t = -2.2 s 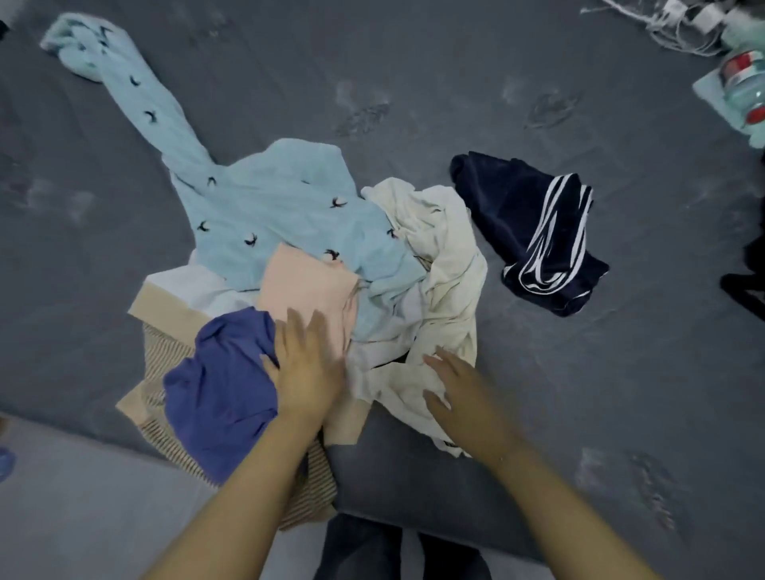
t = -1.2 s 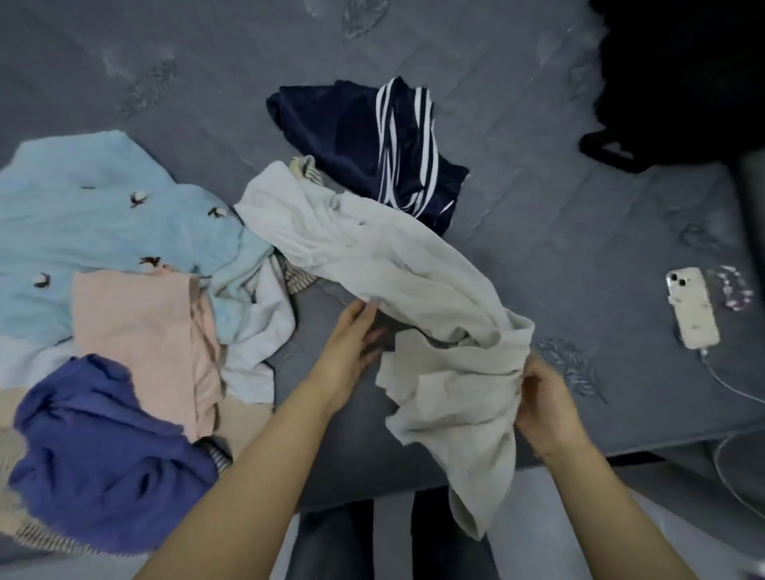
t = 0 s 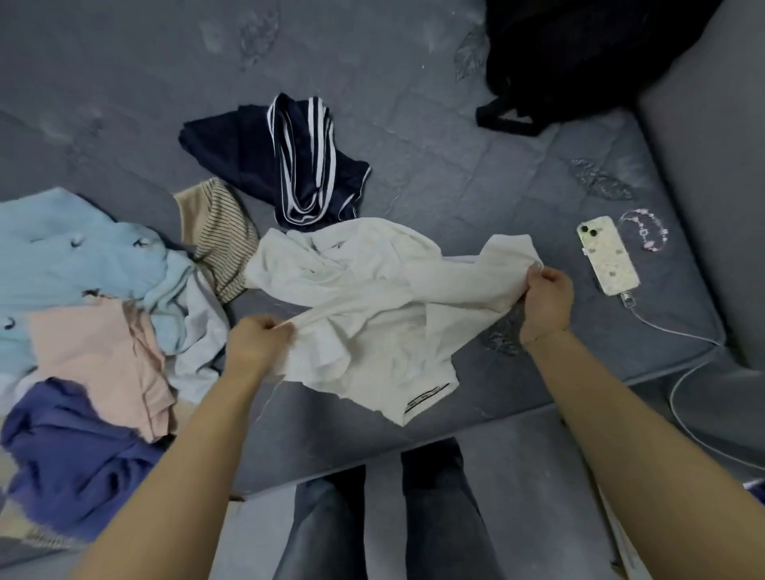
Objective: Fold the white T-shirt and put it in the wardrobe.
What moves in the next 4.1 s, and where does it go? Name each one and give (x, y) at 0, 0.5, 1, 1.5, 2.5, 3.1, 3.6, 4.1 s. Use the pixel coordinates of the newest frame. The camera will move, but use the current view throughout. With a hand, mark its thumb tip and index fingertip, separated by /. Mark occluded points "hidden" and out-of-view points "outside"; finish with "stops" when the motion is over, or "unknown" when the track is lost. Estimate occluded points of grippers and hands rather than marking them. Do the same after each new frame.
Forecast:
white printed T-shirt: (382, 305) (381, 304) (376, 311) (376, 309) hidden hidden hidden (278, 257)
left hand: (287, 323)/(282, 342) (405, 369)/(376, 332) (309, 345)/(293, 328) (348, 381)/(353, 364) unknown
right hand: (538, 263)/(532, 267) (446, 338)/(430, 308) (514, 348)/(504, 309) (459, 342)/(456, 341) unknown

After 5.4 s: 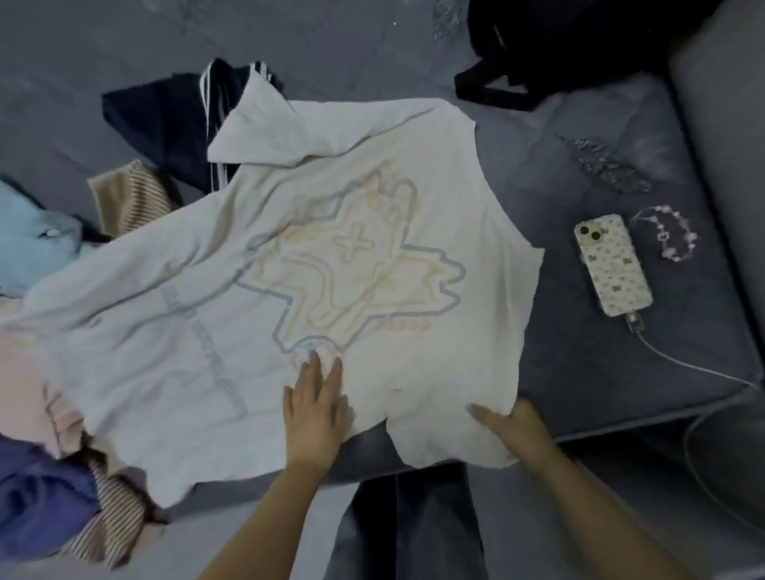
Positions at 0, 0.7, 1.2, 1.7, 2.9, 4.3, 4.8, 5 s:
white printed T-shirt: (305, 299) (281, 320) (276, 342) (233, 316) (288, 329) (285, 307) (291, 315) (285, 319)
left hand: (339, 397)/(329, 360) (177, 485)/(193, 480) (176, 516)/(170, 517) (113, 459)/(93, 475) (175, 506)/(191, 500) (346, 309)/(347, 310) (376, 365)/(360, 375) (354, 360)/(337, 352)
right hand: (468, 403)/(473, 398) (477, 449)/(482, 442) (533, 434)/(524, 429) (398, 217)/(389, 223) (506, 307)/(504, 304) (414, 217)/(409, 223) (486, 343)/(480, 350) (461, 344)/(457, 358)

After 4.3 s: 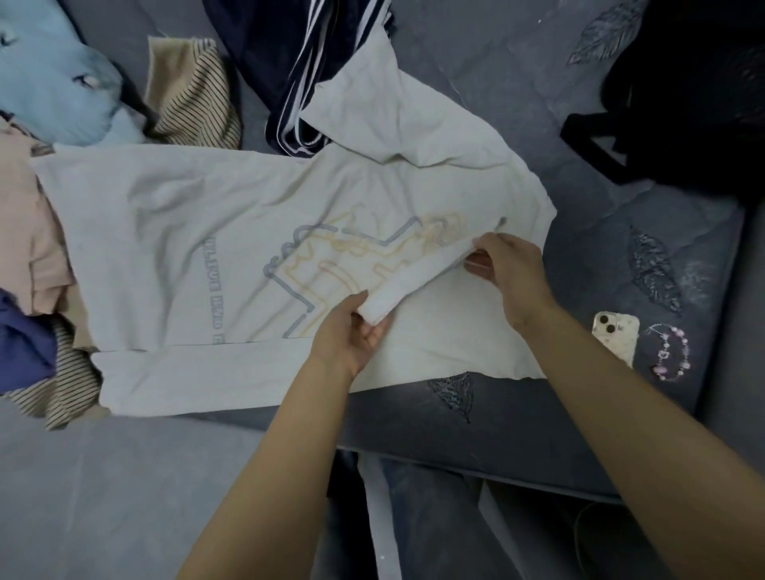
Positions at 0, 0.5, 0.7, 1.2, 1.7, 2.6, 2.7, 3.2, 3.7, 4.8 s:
white printed T-shirt: (317, 269) (311, 269) (307, 274) (292, 271) (266, 279) (317, 315) (294, 306) (322, 308) (332, 311) (335, 311)
left hand: (372, 296)/(372, 297) (371, 350)/(353, 354) (356, 341)/(343, 327) (214, 184)/(205, 152) (131, 198)/(135, 197) (318, 289)/(318, 280) (357, 292)/(348, 276) (417, 287)/(411, 277) (434, 288)/(432, 289) (278, 273)/(268, 260)
right hand: (475, 242)/(469, 247) (475, 373)/(467, 378) (457, 370)/(448, 380) (304, 159)/(284, 133) (368, 183)/(366, 170) (368, 226)/(393, 197) (363, 213)/(392, 197) (499, 234)/(494, 226) (524, 304)/(518, 304) (424, 262)/(439, 226)

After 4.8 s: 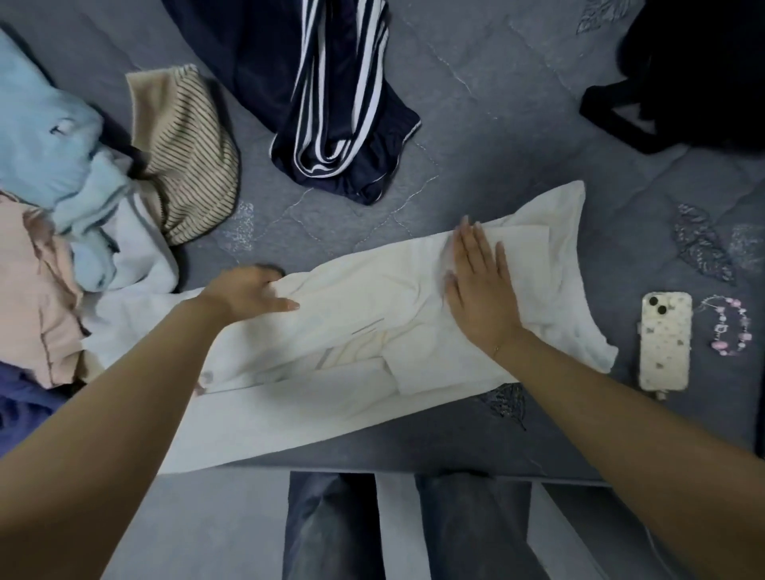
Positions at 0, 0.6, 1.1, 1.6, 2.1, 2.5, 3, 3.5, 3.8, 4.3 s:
white printed T-shirt: (365, 335) (327, 337) (335, 340) (312, 354) (411, 353) (491, 319) (480, 309) (709, 234) (386, 350) (321, 340)
left hand: (298, 303)/(284, 290) (177, 328)/(155, 319) (149, 324)/(151, 316) (133, 328)/(133, 327) (386, 268)/(385, 263) (561, 202)/(566, 206) (572, 205)/(548, 204) (661, 37)/(706, 15) (233, 250)/(254, 231) (179, 373)/(184, 367)
right hand: (452, 270)/(462, 230) (326, 361)/(322, 310) (200, 467)/(199, 472) (157, 450)/(167, 442) (429, 452)/(420, 447) (614, 360)/(585, 342) (581, 339)/(579, 338) (760, 366)/outside (368, 503)/(368, 462) (295, 453)/(289, 432)

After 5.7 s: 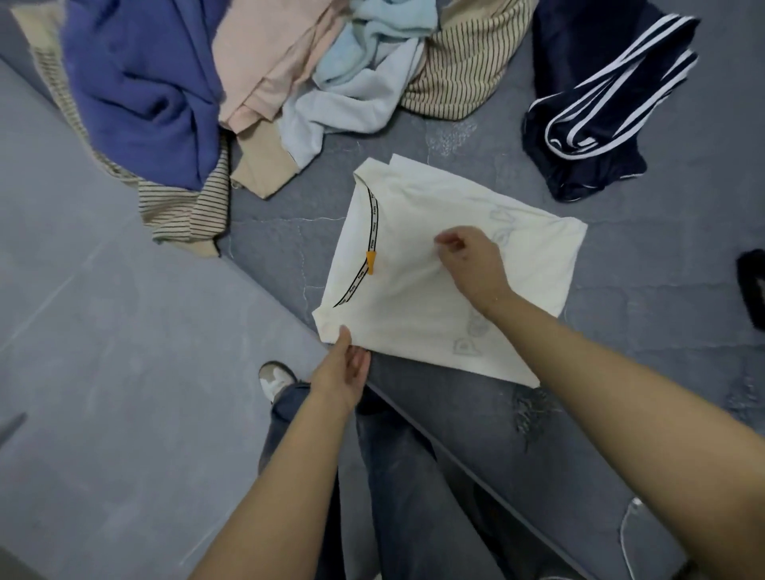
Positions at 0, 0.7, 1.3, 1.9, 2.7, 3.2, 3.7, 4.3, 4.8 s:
white printed T-shirt: (442, 275) (436, 271) (427, 272) hidden hidden hidden hidden hidden hidden
left hand: (353, 325)/(359, 331) (352, 319)/(354, 329) (345, 313)/(347, 308) outside unknown
right hand: (442, 249)/(439, 244) (401, 174)/(411, 182) (379, 206)/(404, 208) outside unknown

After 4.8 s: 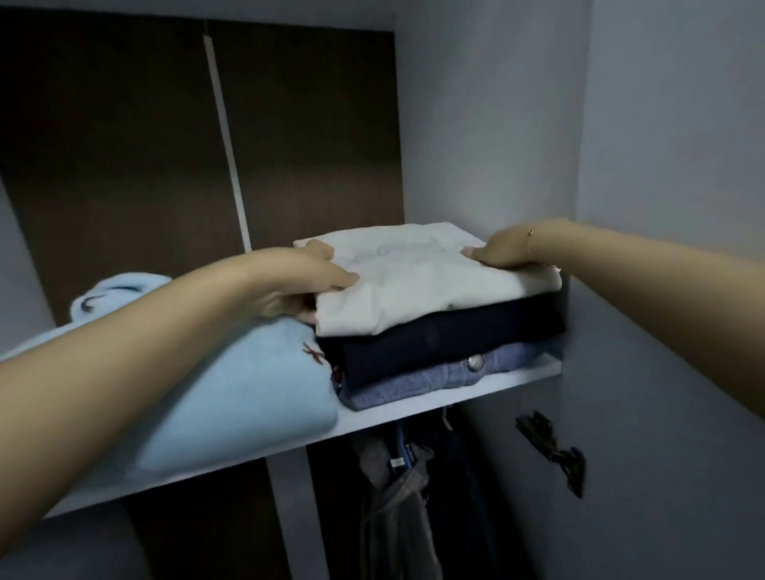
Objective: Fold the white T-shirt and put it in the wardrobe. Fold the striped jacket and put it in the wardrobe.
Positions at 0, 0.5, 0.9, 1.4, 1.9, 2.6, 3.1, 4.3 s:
white printed T-shirt: (418, 273) (405, 282) (309, 381) hidden hidden hidden hidden hidden
left hand: (358, 272)/(330, 250) (353, 299)/(345, 274) outside/(354, 497) unknown
right hand: (465, 243)/(491, 252) (486, 246)/(500, 243) outside/(576, 478) unknown

